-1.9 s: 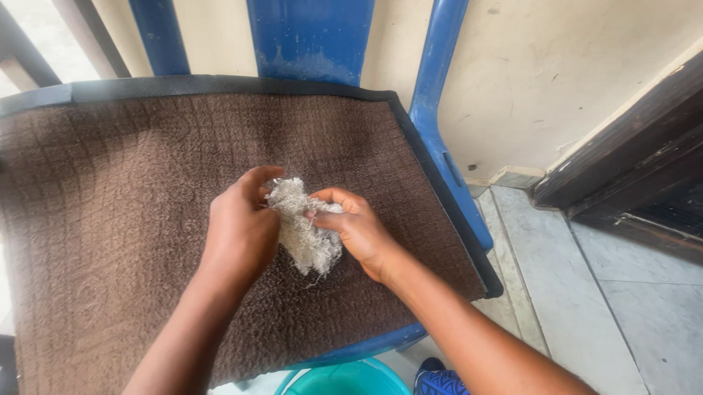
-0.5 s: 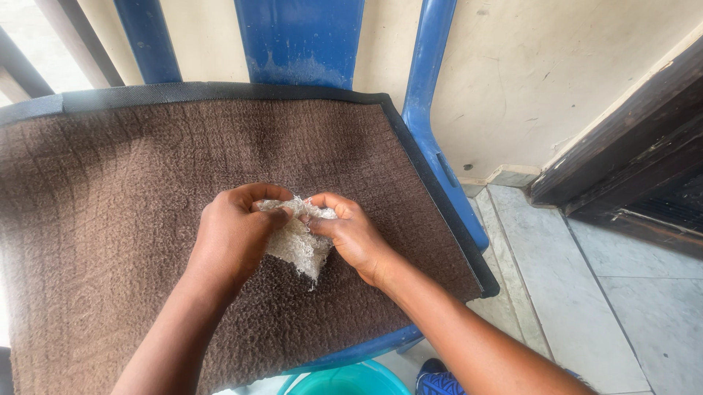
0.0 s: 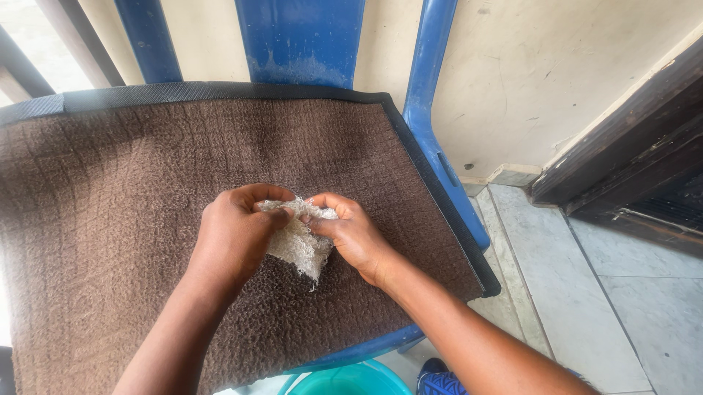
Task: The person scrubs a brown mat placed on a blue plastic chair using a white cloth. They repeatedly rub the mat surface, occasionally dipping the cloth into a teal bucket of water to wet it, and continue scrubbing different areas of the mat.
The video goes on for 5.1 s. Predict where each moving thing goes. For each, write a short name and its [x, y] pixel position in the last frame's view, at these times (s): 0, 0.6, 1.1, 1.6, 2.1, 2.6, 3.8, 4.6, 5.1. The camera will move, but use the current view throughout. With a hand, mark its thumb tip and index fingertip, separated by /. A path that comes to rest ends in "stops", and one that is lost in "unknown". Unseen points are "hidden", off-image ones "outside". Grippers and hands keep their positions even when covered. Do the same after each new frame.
white frayed cloth: [300, 236] [300, 237] [300, 237] [300, 237] [301, 238] [284, 231] [270, 278] [407, 178] [329, 242]
left hand: [285, 214]/[287, 202] [287, 213]/[288, 203] [288, 212]/[288, 202] [288, 211]/[288, 202] [289, 212]/[286, 211] [284, 198]/[271, 196] [290, 197]/[274, 198] [297, 207]/[277, 205] [298, 207]/[281, 206]
right hand: [305, 222]/[299, 212] [306, 223]/[299, 215] [306, 222]/[301, 213] [305, 221]/[300, 212] [304, 223]/[297, 216] [301, 217]/[308, 201] [294, 274]/[293, 260] [404, 197]/[410, 179] [349, 237]/[349, 237]

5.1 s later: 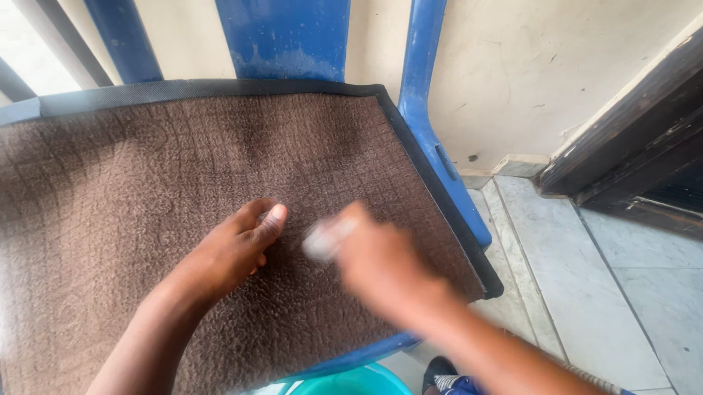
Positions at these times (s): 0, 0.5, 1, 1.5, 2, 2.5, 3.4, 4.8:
white frayed cloth: [323, 240] [252, 292] [239, 307] [263, 263] [331, 193] [367, 170] [237, 251] [330, 174]
left hand: [287, 205]/[273, 204] [291, 209]/[274, 203] [289, 220]/[271, 209] [231, 222]/[213, 216] [221, 241]/[214, 220] [212, 225]/[178, 205] [208, 232]/[153, 195] [191, 242]/[130, 194]
right hand: [343, 234]/[344, 234] [270, 284]/[270, 277] [265, 288]/[266, 286] [277, 265]/[282, 258] [339, 200]/[346, 193] [358, 186]/[355, 174] [264, 248]/[267, 240] [316, 185]/[320, 179]

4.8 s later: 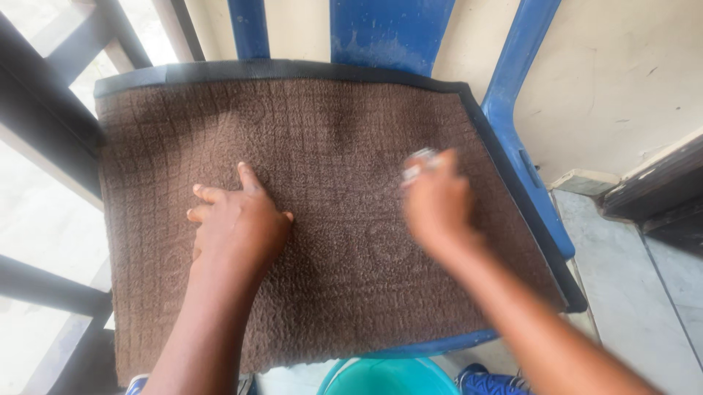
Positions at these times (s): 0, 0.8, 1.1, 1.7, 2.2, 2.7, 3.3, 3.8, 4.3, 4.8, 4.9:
white frayed cloth: [418, 167] [306, 213] [286, 207] hidden hidden [254, 278] [259, 292] [299, 293] [287, 277] [329, 278] [324, 281]
left hand: [288, 215]/[239, 164] [260, 209]/[221, 161] [245, 198]/[234, 181] [249, 220]/[245, 207] [249, 215]/[242, 208] [241, 202]/[240, 203] [243, 205]/[243, 206] [277, 221]/[240, 180] [309, 259]/[258, 177] stops
right hand: [404, 176]/[406, 171] [332, 225]/[329, 206] [292, 239]/[296, 224] [287, 242]/[277, 234] [289, 245]/[278, 242] [281, 287]/[241, 292] [287, 289]/[267, 277] [324, 290]/[311, 279] [315, 289]/[314, 282] [338, 300]/[342, 272] [341, 301]/[340, 272]

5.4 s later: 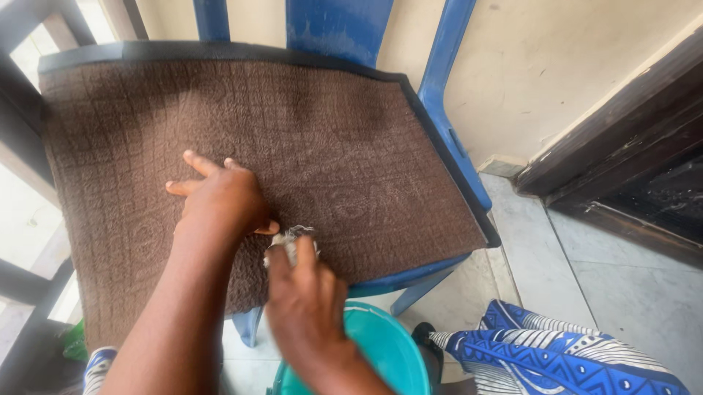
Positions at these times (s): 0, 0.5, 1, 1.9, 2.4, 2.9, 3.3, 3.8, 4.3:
white frayed cloth: [288, 244] [315, 236] [424, 205] [337, 223] [297, 245] [237, 271] [399, 248] [365, 244] [469, 221]
left hand: [276, 228]/[229, 157] [276, 230]/[225, 158] [276, 229]/[227, 155] [274, 228]/[226, 156] [276, 231]/[230, 159] [267, 233]/[221, 163] [272, 232]/[227, 158] [316, 229]/[300, 173] [320, 239]/[307, 177]
right hand: [296, 260]/[293, 249] [305, 259]/[301, 242] [412, 217]/[414, 207] [360, 230]/[358, 231] [324, 250]/[327, 237] [258, 283]/[255, 265] [454, 200]/[408, 202] [353, 228]/[374, 206] [470, 201]/[484, 208]

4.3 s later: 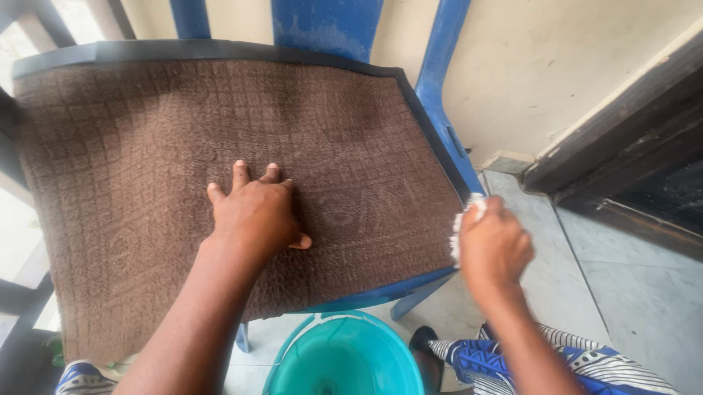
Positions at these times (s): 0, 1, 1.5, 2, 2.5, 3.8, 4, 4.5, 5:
white frayed cloth: [465, 228] [452, 213] [454, 209] [433, 195] [415, 182] [307, 268] [374, 245] [346, 259] [255, 292]
left hand: [303, 250]/[290, 183] [306, 250]/[293, 186] [305, 253]/[291, 189] [303, 254]/[287, 194] [298, 251]/[283, 200] [293, 252]/[280, 203] [291, 255]/[283, 195] [258, 237]/[280, 198] [278, 259]/[278, 199]
right hand: [466, 208]/[481, 214] [453, 196]/[463, 195] [459, 190]/[470, 190] [433, 181]/[441, 180] [420, 170]/[426, 170] [327, 256]/[339, 254] [381, 214]/[393, 217] [367, 236]/[369, 235] [287, 277]/[296, 281]

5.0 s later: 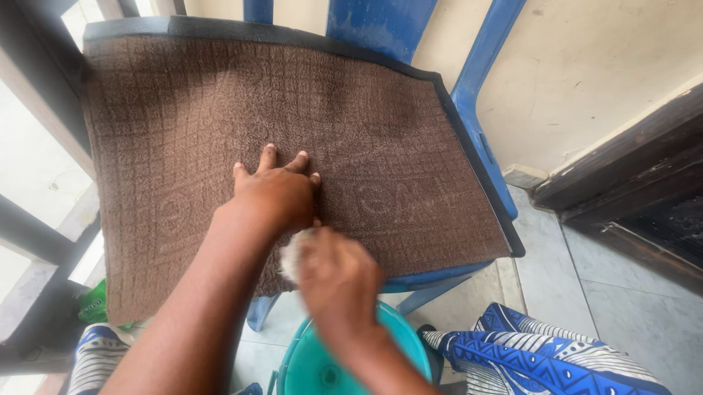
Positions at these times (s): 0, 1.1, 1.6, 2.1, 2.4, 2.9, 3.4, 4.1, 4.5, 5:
white frayed cloth: [297, 255] [350, 254] [433, 306] [441, 342] [418, 354] [369, 346] [339, 341] [347, 342] [335, 344] [321, 346]
left hand: [317, 227]/[320, 174] [315, 247]/[319, 172] [316, 247]/[314, 179] [371, 307]/[381, 232] outside/[388, 347] [364, 352]/[353, 342] [327, 330]/[326, 342] [338, 318]/[347, 330] [322, 337]/[316, 344] [329, 319]/[322, 336]
right hand: [327, 244]/[333, 250] [377, 250]/[382, 248] [455, 282]/[445, 278] [457, 325]/[432, 320] [434, 330]/[416, 330] [377, 349]/[383, 343] [352, 348]/[344, 326] [361, 314]/[359, 335] [351, 352]/[352, 331] [323, 331]/[332, 333]

